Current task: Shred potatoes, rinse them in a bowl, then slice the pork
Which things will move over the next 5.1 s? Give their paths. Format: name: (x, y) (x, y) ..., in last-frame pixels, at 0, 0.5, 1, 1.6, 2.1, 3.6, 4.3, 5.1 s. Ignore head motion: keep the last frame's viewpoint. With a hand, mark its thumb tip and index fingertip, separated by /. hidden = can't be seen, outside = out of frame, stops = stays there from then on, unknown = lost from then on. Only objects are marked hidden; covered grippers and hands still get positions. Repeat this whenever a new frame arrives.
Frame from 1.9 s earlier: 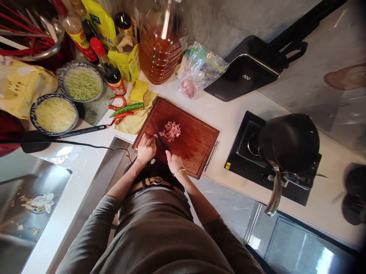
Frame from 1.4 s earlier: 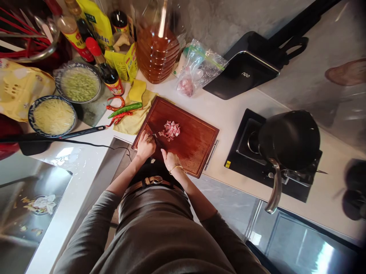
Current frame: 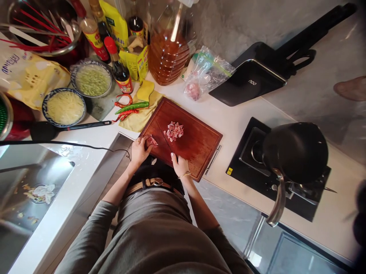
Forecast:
strip of raw pork: (151, 141) (155, 143) (156, 141) (156, 141) (159, 139) stops
left hand: (152, 145)/(149, 137) (152, 141)/(154, 137) (159, 136)/(157, 139) (163, 138)/(161, 134) (160, 141)/(158, 142) stops

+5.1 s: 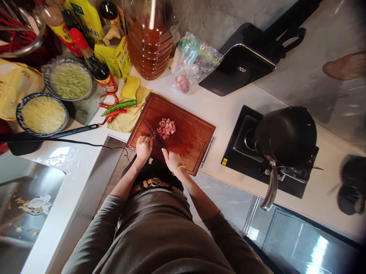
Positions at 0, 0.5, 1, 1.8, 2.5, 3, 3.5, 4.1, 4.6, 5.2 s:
black kitchen knife: (156, 138) (155, 135) (163, 130) (171, 142) (159, 143) (151, 135) (166, 130) (157, 138) (171, 138) (169, 149)
right hand: (162, 150)/(164, 156) (159, 145)/(162, 152) (170, 142)/(168, 152) (180, 155)/(179, 161) (165, 154)/(168, 160) (158, 146)/(162, 153) (175, 139)/(172, 152) (163, 149)/(167, 154) (180, 149)/(180, 161) (176, 157)/(181, 163)

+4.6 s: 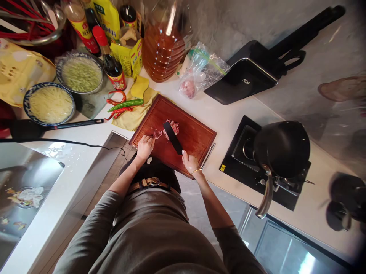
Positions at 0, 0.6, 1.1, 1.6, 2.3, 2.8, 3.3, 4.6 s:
black kitchen knife: (174, 139) (171, 150) (165, 141) (159, 141) (155, 138) (165, 137) (161, 137) (164, 139)
right hand: (183, 150)/(180, 163) (178, 158)/(182, 165) (172, 155)/(172, 161) (164, 151)/(167, 158) (162, 150)/(165, 156) (172, 149)/(170, 159) (166, 150)/(168, 157) (171, 152)/(169, 158)

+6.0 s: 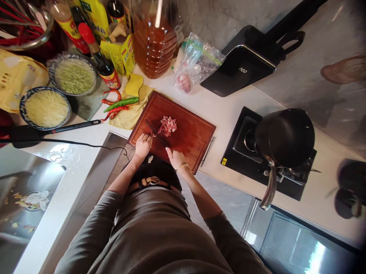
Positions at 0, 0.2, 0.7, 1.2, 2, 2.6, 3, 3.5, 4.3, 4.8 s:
black kitchen knife: (158, 137) (157, 137) (165, 134) (157, 140) (158, 142) (159, 134) (161, 135) (159, 136) (165, 134) (159, 138)

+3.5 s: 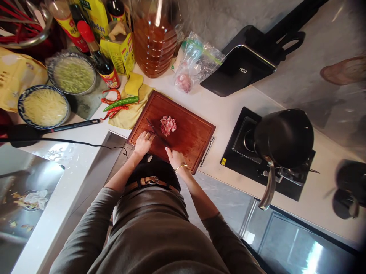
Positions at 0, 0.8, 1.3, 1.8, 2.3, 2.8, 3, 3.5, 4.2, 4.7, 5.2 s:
black kitchen knife: (158, 135) (165, 134) (159, 138) (155, 131) (163, 135) (162, 133) (162, 134) (164, 131) (174, 131) (160, 138) (158, 135)
left hand: (152, 138)/(154, 136) (152, 138)/(154, 134) (151, 139)/(153, 137) (151, 139)/(154, 137) (157, 137)/(159, 134) (159, 134)/(159, 136) (159, 133)/(158, 135) (153, 137)/(154, 132) (160, 128)/(161, 126) (152, 137)/(151, 135) (154, 136)/(154, 135)
right hand: (165, 148)/(168, 154) (171, 147)/(170, 156) (164, 150)/(168, 156) (162, 143)/(166, 150) (169, 147)/(172, 154) (167, 144)/(170, 152) (168, 145)/(170, 153) (172, 145)/(169, 154) (180, 147)/(173, 157) (167, 150)/(167, 155) (165, 147)/(166, 154)

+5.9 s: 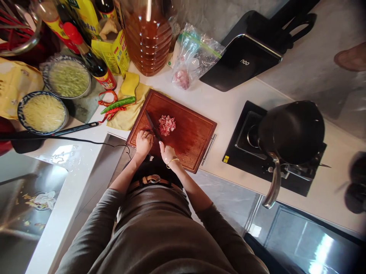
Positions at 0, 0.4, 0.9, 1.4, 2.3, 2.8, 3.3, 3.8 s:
black kitchen knife: (154, 129) (159, 126) (155, 131) (163, 126) (154, 132) (155, 131) (154, 129) (156, 128)
right hand: (159, 142)/(160, 151) (166, 138)/(163, 150) (160, 145)/(160, 153) (171, 135)/(169, 148) (159, 148)/(161, 153) (161, 147)/(162, 152) (158, 143)/(159, 148) (162, 143)/(162, 150)

